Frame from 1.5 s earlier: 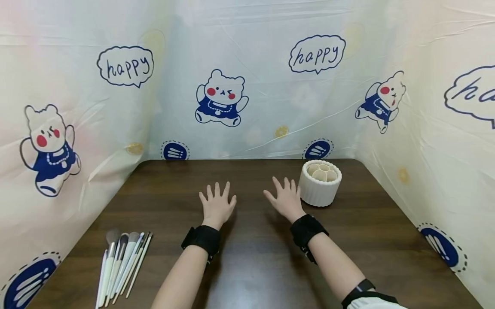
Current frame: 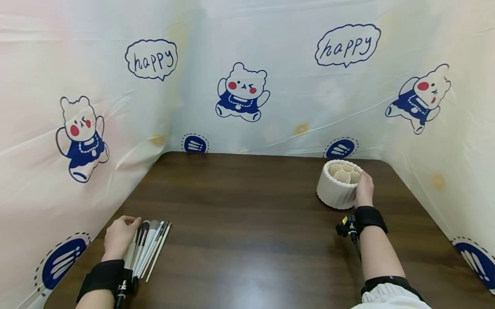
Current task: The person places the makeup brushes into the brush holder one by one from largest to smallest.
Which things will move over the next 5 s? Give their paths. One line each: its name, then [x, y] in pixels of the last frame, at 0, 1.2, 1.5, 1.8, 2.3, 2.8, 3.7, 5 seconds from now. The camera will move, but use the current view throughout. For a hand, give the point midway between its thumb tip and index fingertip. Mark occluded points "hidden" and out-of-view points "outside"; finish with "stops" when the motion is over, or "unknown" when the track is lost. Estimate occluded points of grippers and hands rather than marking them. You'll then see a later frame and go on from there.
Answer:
white ribbed brush holder: [339, 185] [335, 187] [333, 189] [330, 192] [323, 198] [311, 206] [292, 219] [285, 225]
large dark powder brush: [130, 251] [130, 251] [130, 251] [130, 251] [130, 251] [130, 251] [136, 242] [158, 197]
left hand: [128, 220] [137, 227] [123, 228] [121, 232] [126, 233] [128, 236] [130, 232] [151, 187]
right hand: [358, 171] [357, 176] [354, 177] [349, 178] [342, 184] [328, 189] [305, 198] [299, 202]

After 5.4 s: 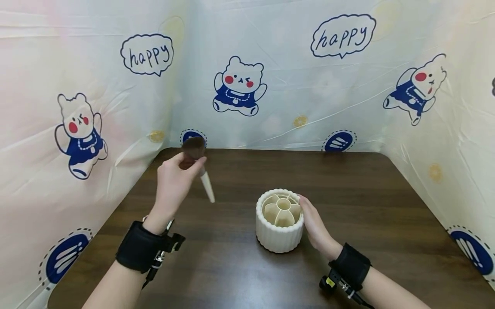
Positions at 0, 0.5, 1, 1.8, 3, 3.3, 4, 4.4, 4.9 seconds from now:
white ribbed brush holder: [279, 221] [271, 224] stops
large dark powder brush: [202, 168] [244, 170] [264, 192] [271, 204] stops
left hand: [195, 161] [235, 166] [259, 188] [266, 204] [257, 208] [234, 194] [150, 209] [145, 222] [146, 222]
right hand: [292, 198] [282, 200] stops

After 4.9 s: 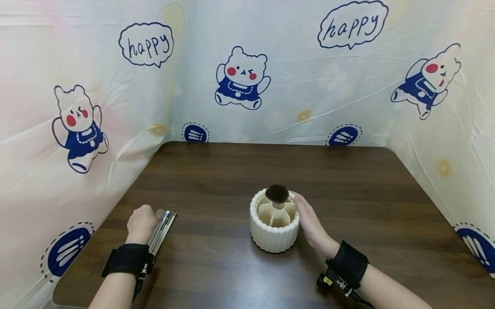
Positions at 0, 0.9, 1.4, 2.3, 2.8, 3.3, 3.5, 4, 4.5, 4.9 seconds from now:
gray-bristled blush brush: [155, 230] [160, 229] [162, 213] [221, 172] [247, 167] [262, 186] [268, 190] [270, 192] stops
left hand: [147, 220] [151, 222] [152, 212] [209, 156] [234, 157] [254, 180] [259, 187] [262, 195] stops

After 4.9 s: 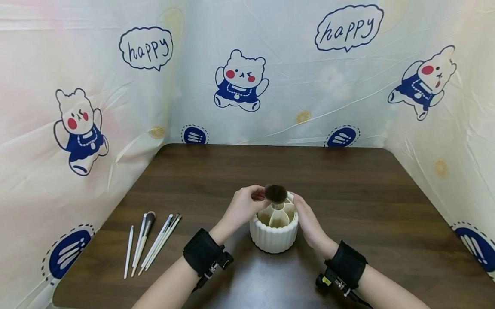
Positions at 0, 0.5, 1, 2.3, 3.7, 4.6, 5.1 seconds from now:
angled brown contour brush: [143, 238] [143, 238] [143, 238] [145, 236] [161, 205] [240, 181] [258, 193]
left hand: [263, 198] [261, 198] [240, 191] [141, 222] [156, 187] [225, 166] [250, 185]

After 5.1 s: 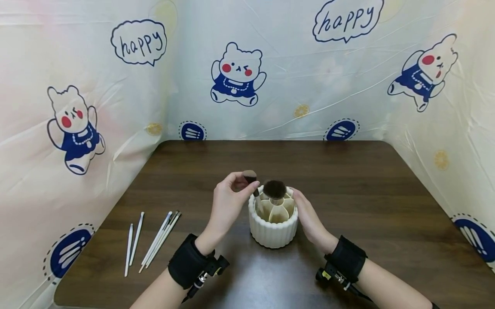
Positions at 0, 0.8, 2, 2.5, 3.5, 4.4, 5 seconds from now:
angled brown contour brush: [255, 191] [269, 198] [256, 201] [263, 170] stops
left hand: [247, 182] [258, 200] [248, 205] [246, 209] stops

